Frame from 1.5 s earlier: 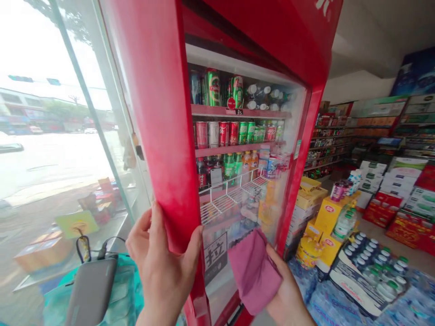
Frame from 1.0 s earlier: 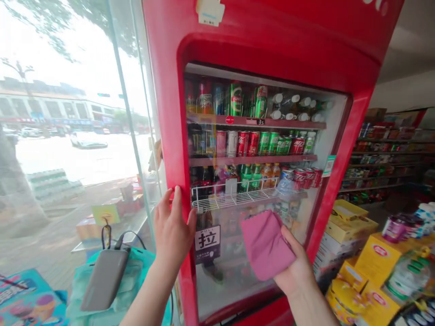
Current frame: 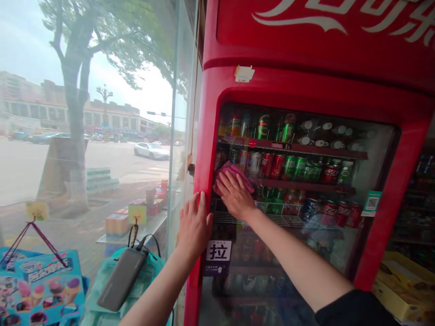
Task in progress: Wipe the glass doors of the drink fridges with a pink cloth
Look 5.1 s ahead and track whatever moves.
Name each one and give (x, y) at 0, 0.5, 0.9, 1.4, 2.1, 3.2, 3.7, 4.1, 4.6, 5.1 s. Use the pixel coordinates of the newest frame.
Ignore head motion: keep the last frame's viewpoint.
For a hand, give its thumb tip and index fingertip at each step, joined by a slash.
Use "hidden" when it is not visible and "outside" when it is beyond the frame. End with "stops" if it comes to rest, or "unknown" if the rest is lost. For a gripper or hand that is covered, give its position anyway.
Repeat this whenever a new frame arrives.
pink cloth: (233, 178) (236, 141) (232, 185) (232, 145) (238, 144) (315, 149) (317, 149) (353, 151) (354, 167) (360, 175)
left hand: (208, 213)/(207, 192) (222, 196)/(219, 174) (226, 205)/(225, 183) (230, 187)/(225, 163) (243, 175)/(238, 150) (303, 172)/(301, 150) (319, 171)/(317, 150) (344, 175)/(346, 153) (363, 183)/(363, 161) (365, 192)/(362, 171)
right hand: (222, 196)/(215, 181) (223, 157)/(220, 138) (219, 202)/(215, 183) (217, 162)/(216, 143) (225, 159)/(222, 142) (299, 162)/(307, 142) (301, 163)/(302, 145) (334, 164)/(345, 144) (337, 180)/(342, 161) (343, 181)/(358, 165)

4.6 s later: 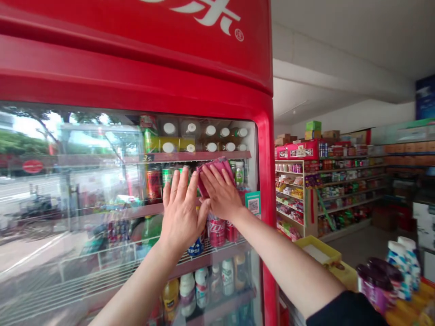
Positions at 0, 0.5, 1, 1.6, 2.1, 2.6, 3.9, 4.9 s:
pink cloth: (215, 176) (225, 184) (246, 191) (230, 192) (126, 213) (182, 205) (77, 233) (20, 222)
left hand: (207, 200)/(196, 172) (217, 209)/(207, 183) (199, 217)/(188, 191) (161, 237)/(144, 209) (102, 259)/(77, 231) (26, 291)/outside outside outside
right hand: (201, 196)/(200, 172) (211, 195)/(219, 173) (225, 203)/(237, 181) (215, 213)/(213, 191) (104, 243)/(91, 217) (168, 225)/(165, 200) (55, 260)/(50, 230) outside

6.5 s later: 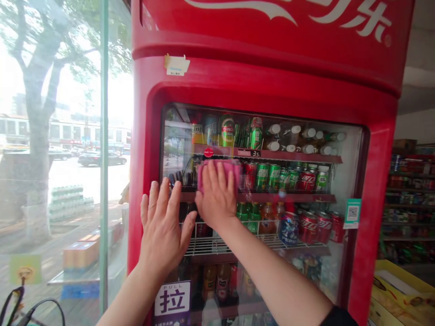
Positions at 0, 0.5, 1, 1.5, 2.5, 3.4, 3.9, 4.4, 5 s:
pink cloth: (220, 175) (231, 165) (238, 172) (316, 163) (360, 161) (330, 161) (340, 170) (269, 161) (276, 161)
left hand: (191, 212)/(179, 183) (217, 202)/(205, 174) (243, 200)/(234, 171) (284, 196)/(278, 171) (332, 199)/(330, 173) (320, 196)/(315, 171) (276, 192)/(271, 167) (262, 191)/(255, 167) (207, 192)/(196, 165)
right hand: (199, 189)/(205, 165) (218, 185)/(217, 160) (229, 188)/(225, 167) (296, 177)/(304, 155) (343, 174)/(348, 152) (311, 169)/(325, 151) (322, 174)/(338, 156) (258, 182)/(255, 159) (255, 171)/(271, 149)

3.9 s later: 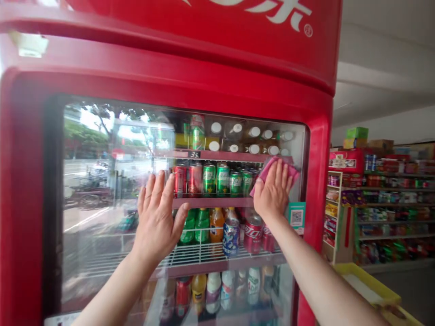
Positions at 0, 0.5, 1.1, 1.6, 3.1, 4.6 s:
pink cloth: (275, 175) (188, 167) (192, 167) (114, 154) (86, 218) (171, 212)
left hand: (186, 204)/(174, 175) (164, 205)/(149, 175) (84, 209)/(56, 176) (44, 216)/(10, 178) (34, 275)/(3, 239) (129, 260)/(114, 227)
right hand: (258, 179)/(273, 160) (175, 191)/(167, 165) (172, 178)/(186, 153) (91, 172)/(93, 140) (63, 246)/(54, 219) (151, 233)/(152, 206)

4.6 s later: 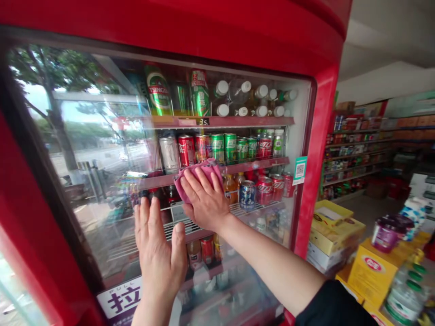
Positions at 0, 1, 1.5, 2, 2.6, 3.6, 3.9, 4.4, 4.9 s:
pink cloth: (198, 180) (268, 162) (283, 171) (297, 176) (299, 173) (272, 135) (303, 128) (291, 134) (286, 133)
left hand: (179, 225)/(154, 200) (241, 207)/(225, 181) (253, 205)/(238, 179) (263, 205)/(248, 178) (265, 205)/(255, 180) (277, 186)/(268, 160) (269, 180)/(257, 155) (247, 180)/(230, 155) (226, 184)/(210, 158)
right hand: (183, 202)/(179, 177) (251, 176)/(257, 154) (268, 177)/(278, 159) (299, 182)/(300, 165) (282, 179)/(296, 163) (258, 151)/(264, 126) (281, 134)/(297, 117) (265, 147)/(278, 126) (264, 149)/(272, 127)

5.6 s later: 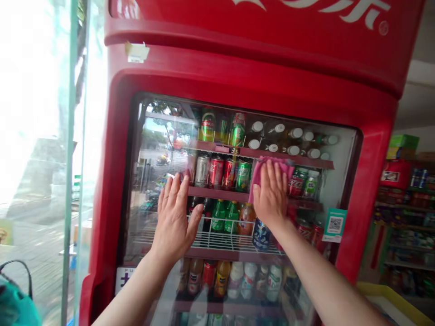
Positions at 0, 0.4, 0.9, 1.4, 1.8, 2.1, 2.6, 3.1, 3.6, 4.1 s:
pink cloth: (272, 177) (198, 175) (241, 172) (150, 150) (184, 184) (187, 187) (196, 197) (150, 199) (231, 202) (237, 203)
left hand: (200, 205)/(188, 177) (172, 202)/(158, 174) (135, 201)/(116, 166) (113, 202)/(94, 168) (117, 223)/(100, 189) (112, 230)/(96, 196) (131, 232)/(118, 200) (136, 228)/(122, 198) (168, 229)/(156, 198) (214, 230)/(203, 200)
right hand: (251, 185)/(258, 163) (184, 188)/(186, 164) (220, 177)/(239, 159) (130, 161)/(133, 137) (166, 200)/(166, 177) (165, 197)/(175, 177) (175, 212)/(176, 189) (124, 219)/(116, 201) (207, 211)/(218, 191) (223, 220)/(220, 198)

